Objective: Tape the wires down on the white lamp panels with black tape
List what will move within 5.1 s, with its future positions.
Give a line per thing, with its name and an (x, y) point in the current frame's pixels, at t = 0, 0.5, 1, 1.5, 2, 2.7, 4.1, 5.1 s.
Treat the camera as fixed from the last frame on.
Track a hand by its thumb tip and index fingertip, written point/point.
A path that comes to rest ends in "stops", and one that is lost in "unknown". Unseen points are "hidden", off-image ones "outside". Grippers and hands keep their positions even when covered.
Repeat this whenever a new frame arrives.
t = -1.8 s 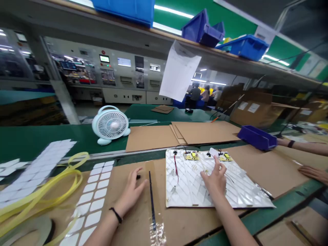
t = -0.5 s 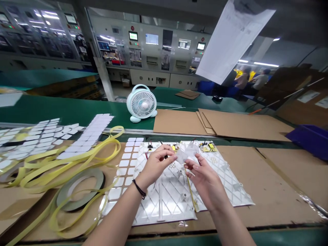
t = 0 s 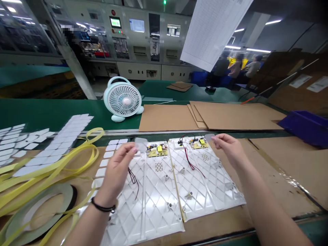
white square sticker: (209, 138) (209, 150) (206, 155) (206, 154) (205, 155) (205, 156) hidden hidden
white square sticker: (141, 144) (109, 138) (110, 137) (111, 137) (112, 137) (112, 137) (154, 159) (158, 168)
left hand: (135, 149)/(135, 146) (118, 145)/(107, 141) (118, 145)/(109, 140) (117, 144)/(109, 140) (118, 145)/(110, 140) (118, 145)/(110, 140) (145, 171)/(151, 156) (164, 200)/(165, 181)
right hand: (213, 139)/(214, 141) (210, 147)/(214, 151) (207, 150)/(213, 155) (207, 151)/(212, 155) (206, 153)/(212, 156) (206, 160)/(212, 154) (156, 154)/(163, 158) (159, 167)/(165, 168)

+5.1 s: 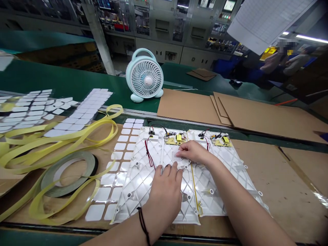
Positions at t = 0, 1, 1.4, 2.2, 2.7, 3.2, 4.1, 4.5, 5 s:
roll of black tape: (69, 174) (69, 174) (69, 174) (69, 174) (59, 171) (41, 189) (51, 183) (52, 177) (47, 176)
black tape strip: hidden hidden hidden hidden hidden hidden (53, 213) (103, 200) (160, 185)
yellow tape backing ribbon: (61, 145) (61, 145) (61, 145) (61, 145) (54, 150) (43, 155) (57, 152) (59, 149) (54, 146)
red and black wire pair: (150, 156) (150, 156) (150, 156) (150, 156) (150, 156) (150, 156) (150, 156) (150, 156) (150, 165)
left hand: (181, 188)/(182, 170) (179, 185)/(181, 172) (179, 183)/(177, 165) (33, 237)/(66, 211) (41, 201)/(53, 198) (50, 223)/(73, 210) (50, 203)/(53, 216) (36, 187)/(52, 188) (144, 156)/(151, 156)
right hand: (176, 155)/(183, 157) (179, 153)/(176, 142) (187, 155)/(179, 155) (158, 181)/(151, 175) (100, 205)/(87, 203) (66, 214)/(55, 215) (54, 229)/(58, 229) outside (169, 171)/(171, 170)

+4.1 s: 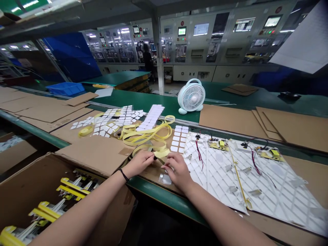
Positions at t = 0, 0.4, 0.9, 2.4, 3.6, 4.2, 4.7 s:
black tape strip: (159, 161) (184, 160) (220, 159) (242, 136) (242, 142) (208, 146) (205, 151)
red and black wire pair: (199, 154) (199, 154) (200, 154) (218, 147) (214, 150) (203, 148) (202, 149)
left hand: (155, 157)/(154, 165) (150, 148)/(150, 152) (199, 145)/(203, 146) (213, 145)/(214, 145) (203, 147)/(207, 151) (200, 147)/(206, 148) (199, 147)/(206, 141)
right hand: (164, 165)/(165, 166) (153, 192)/(154, 192) (224, 151)/(225, 152) (234, 145)/(239, 135) (244, 153)/(240, 141) (213, 146)/(212, 144) (205, 152)/(209, 146)

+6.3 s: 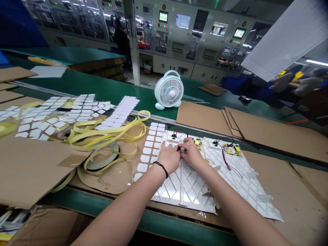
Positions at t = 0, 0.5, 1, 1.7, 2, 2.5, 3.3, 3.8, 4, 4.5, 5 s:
roll of black tape: (102, 156) (102, 156) (103, 157) (105, 160) (107, 162) (111, 161) (112, 160) (113, 157) (113, 158) (102, 158) (108, 149)
black tape strip: hidden hidden hidden hidden (124, 179) (130, 180) (128, 179) (132, 178) (133, 177) (177, 177) (223, 178)
yellow tape backing ribbon: (105, 135) (105, 135) (105, 135) (110, 138) (109, 138) (110, 138) (111, 136) (112, 135) (112, 135) (112, 135) (104, 133)
red and black wire pair: hidden hidden (171, 152) (185, 153) stops
left hand: (178, 157)/(180, 153) (179, 157)/(180, 155) (155, 130)/(160, 126) (110, 178)/(114, 177) (118, 186)/(121, 185) (120, 184)/(128, 186) (120, 176)/(127, 174) (121, 176)/(125, 175) (122, 176)/(126, 177) (114, 164)/(113, 168) (160, 170)/(162, 169)
right hand: (182, 154)/(177, 148) (182, 159)/(180, 152) (178, 156)/(178, 153) (154, 171)/(149, 168) (128, 182)/(121, 178) (131, 185)/(122, 179) (130, 184)/(132, 184) (133, 184)/(140, 180) (134, 187)/(140, 179) (115, 222)/(112, 225) (228, 168)/(227, 168)

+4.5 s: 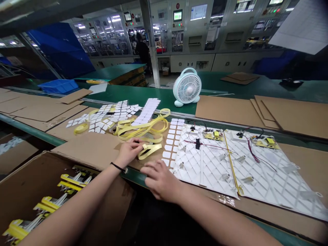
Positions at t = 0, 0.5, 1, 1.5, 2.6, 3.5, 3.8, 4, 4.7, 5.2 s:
roll of black tape: (136, 146) (141, 140) stops
black tape strip: (195, 159) (241, 161) (295, 130) hidden (280, 130) (319, 137) (314, 137) (312, 137) (252, 151) (248, 148)
red and black wire pair: (254, 156) (260, 154) (264, 152) (264, 143) (266, 143) (263, 144) (258, 146) (257, 147) (247, 146) (295, 155)
left hand: (146, 147)/(145, 151) (179, 151)/(181, 151) (253, 144)/(256, 147) (255, 143)/(251, 145) (263, 145)/(258, 147) (256, 144)/(252, 147) (248, 145)/(247, 148) (247, 145)/(247, 149) (245, 145)/(244, 148) (241, 143)/(249, 138)
right hand: (150, 183)/(148, 184) (246, 152)/(246, 152) (290, 144)/(298, 133) unknown

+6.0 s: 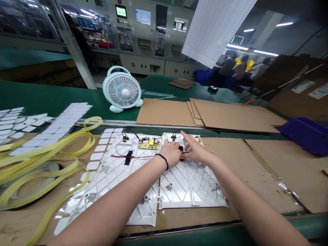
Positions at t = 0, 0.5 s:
red and black wire pair: (204, 153) (195, 153)
right hand: (182, 156)/(180, 135) (190, 180)/(187, 168)

